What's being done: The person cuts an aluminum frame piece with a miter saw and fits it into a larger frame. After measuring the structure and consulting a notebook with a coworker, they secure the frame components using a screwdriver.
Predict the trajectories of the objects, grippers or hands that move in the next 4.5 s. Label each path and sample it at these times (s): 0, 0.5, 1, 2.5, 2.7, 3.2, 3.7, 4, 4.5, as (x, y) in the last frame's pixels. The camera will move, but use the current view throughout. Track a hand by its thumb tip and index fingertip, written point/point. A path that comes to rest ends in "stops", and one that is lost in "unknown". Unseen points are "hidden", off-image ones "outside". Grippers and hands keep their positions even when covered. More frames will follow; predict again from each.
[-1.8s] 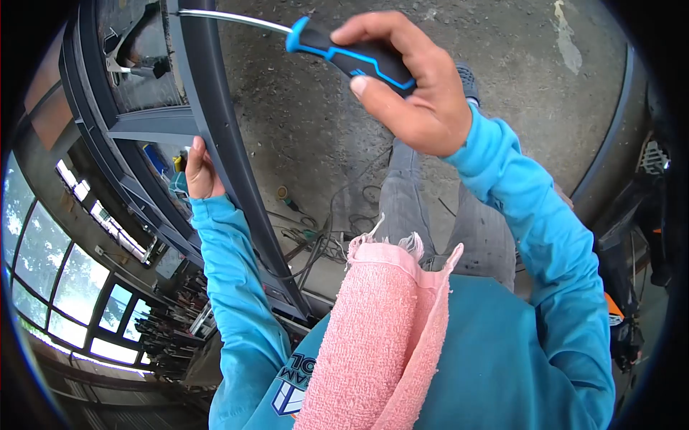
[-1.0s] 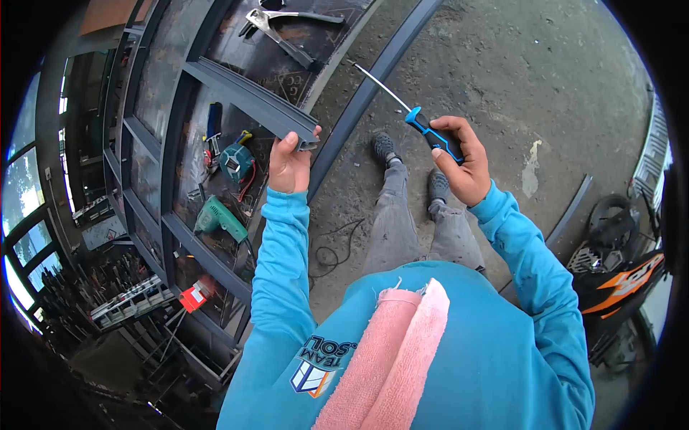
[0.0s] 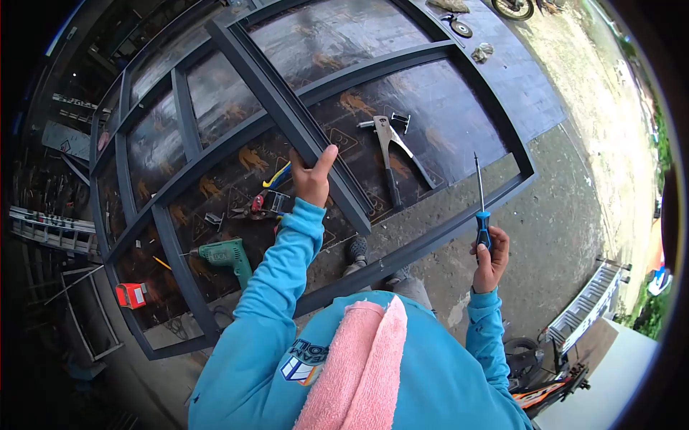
blue and black screwdriver: (482, 214) (472, 223) (484, 247) (405, 230) (404, 229) (404, 225) (411, 212) stops
dark gray aluminum crossbar: (286, 116) (341, 193) (346, 188) (352, 202) (353, 202) (355, 199) (345, 187) stops
small dark screw: (475, 155) (455, 170) (469, 199) (373, 192) (373, 192) (374, 186) hidden hidden hidden
left hand: (332, 151)/(318, 143) (364, 209)/(352, 210) (362, 195)/(354, 196) (384, 253)/(377, 240) (384, 253)/(377, 239) (384, 251)/(376, 236) (384, 252)/(375, 237) (385, 259)/(380, 242) (380, 259)/(378, 244)
right hand: (481, 246)/(489, 229) (478, 250)/(483, 233) (487, 273)/(492, 256) (415, 253)/(417, 236) (414, 251)/(416, 234) (411, 249)/(415, 231) (412, 237)/(421, 221) stops

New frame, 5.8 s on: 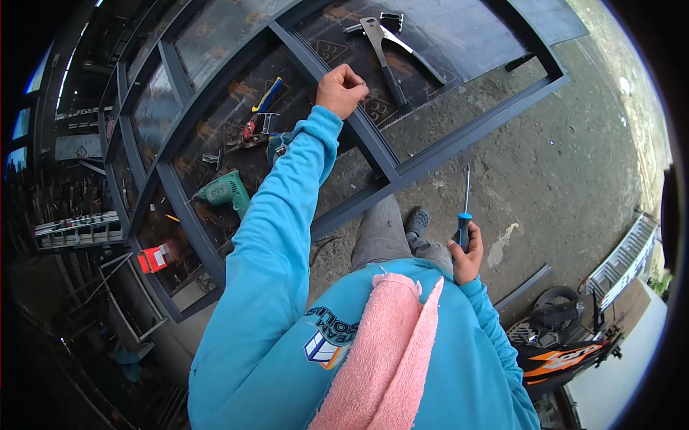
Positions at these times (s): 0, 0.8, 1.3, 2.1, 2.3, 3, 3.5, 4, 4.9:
blue and black screwdriver: (465, 215) (418, 175) (411, 171) (411, 169) (412, 170) (445, 244) (418, 189) (418, 189) (413, 192)
dark gray aluminum crossbar: (339, 102) (318, 75) (318, 76) (327, 85) (333, 89) (363, 114) (346, 107) (345, 107) (329, 90)
small dark screw: (468, 168) hidden hidden hidden hidden (445, 199) hidden hidden hidden
left hand: (364, 86)/(355, 85) (288, 30)/(263, 22) (285, 30)/(266, 21) (283, 28)/(266, 22) (283, 30)/(269, 23) (364, 201)/(372, 193) (383, 171)/(373, 177) (393, 182)/(393, 181) (368, 172)/(362, 165)
right hand: (451, 242)/(463, 222) (403, 186)/(417, 180) (396, 184)/(412, 174) (394, 180)/(413, 175) (395, 180)/(412, 176) (439, 258)/(447, 248) (400, 193)/(404, 189) stops

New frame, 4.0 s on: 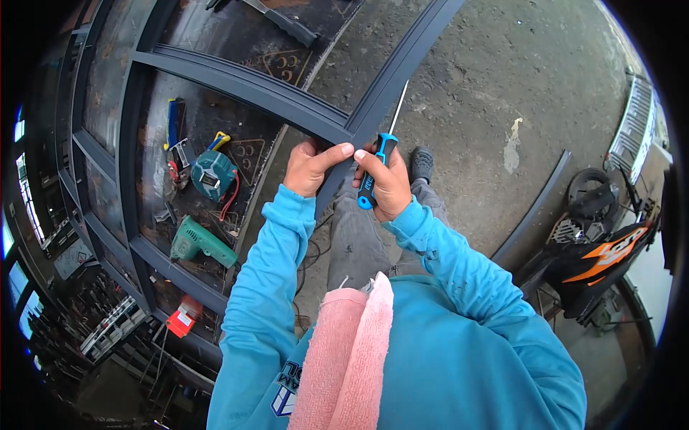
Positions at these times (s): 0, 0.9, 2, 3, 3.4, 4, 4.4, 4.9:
blue and black screwdriver: (386, 139) (382, 147) (363, 183) (431, 207) (455, 219) (446, 201) (448, 186) (431, 183)
dark gray aluminum crossbar: (239, 88) (217, 79) (227, 61) (248, 81) (248, 81) (248, 81) (248, 81) (267, 82)
small dark screw: hidden hidden hidden (414, 140) (378, 185) (356, 171) (394, 148) (372, 146)
left hand: (347, 147)/(350, 142) (305, 153)/(298, 144) (134, 52)/(135, 61) (359, 220)/(364, 205) (375, 186)/(377, 177) (370, 169)/(369, 163) (306, 157)/(296, 159) (302, 123)/(322, 121)
right hand: (358, 152)/(366, 145) (363, 152)/(370, 150) (357, 145)/(357, 150) (430, 240)/(433, 202) (473, 244)/(467, 211) (455, 223)/(453, 196) (457, 210)/(455, 186) (441, 204)/(439, 180)

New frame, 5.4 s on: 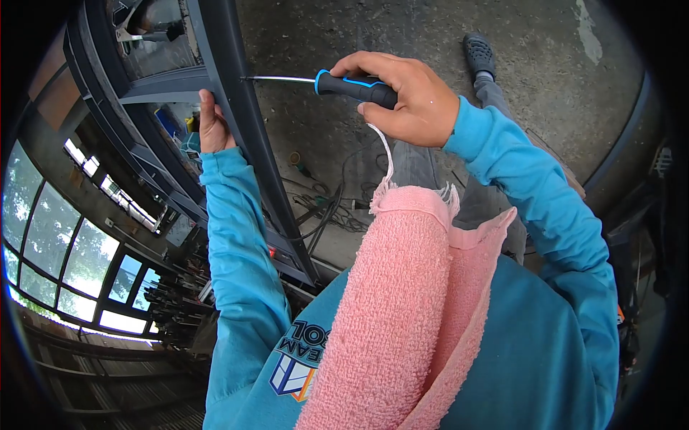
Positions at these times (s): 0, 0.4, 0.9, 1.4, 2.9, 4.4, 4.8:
blue and black screwdriver: (324, 83) (320, 86) (334, 93) (338, 96) (350, 113) (317, 92) (323, 90)
small dark screw: (244, 77) (246, 82) (246, 82) (249, 85) (247, 140) (243, 81) (241, 85)
left hand: (195, 98)/(225, 82) (198, 96)/(227, 80) (198, 119)/(188, 113) (244, 90)/(244, 85) (235, 144)/(242, 132) (253, 85)/(266, 71) (189, 110)/(203, 107)
right hand: (372, 106)/(344, 73) (368, 108)/(337, 76) (382, 120)/(356, 85) (385, 128)/(361, 91) (421, 118)/(376, 104) (365, 118)/(345, 82) (371, 98)/(366, 78)

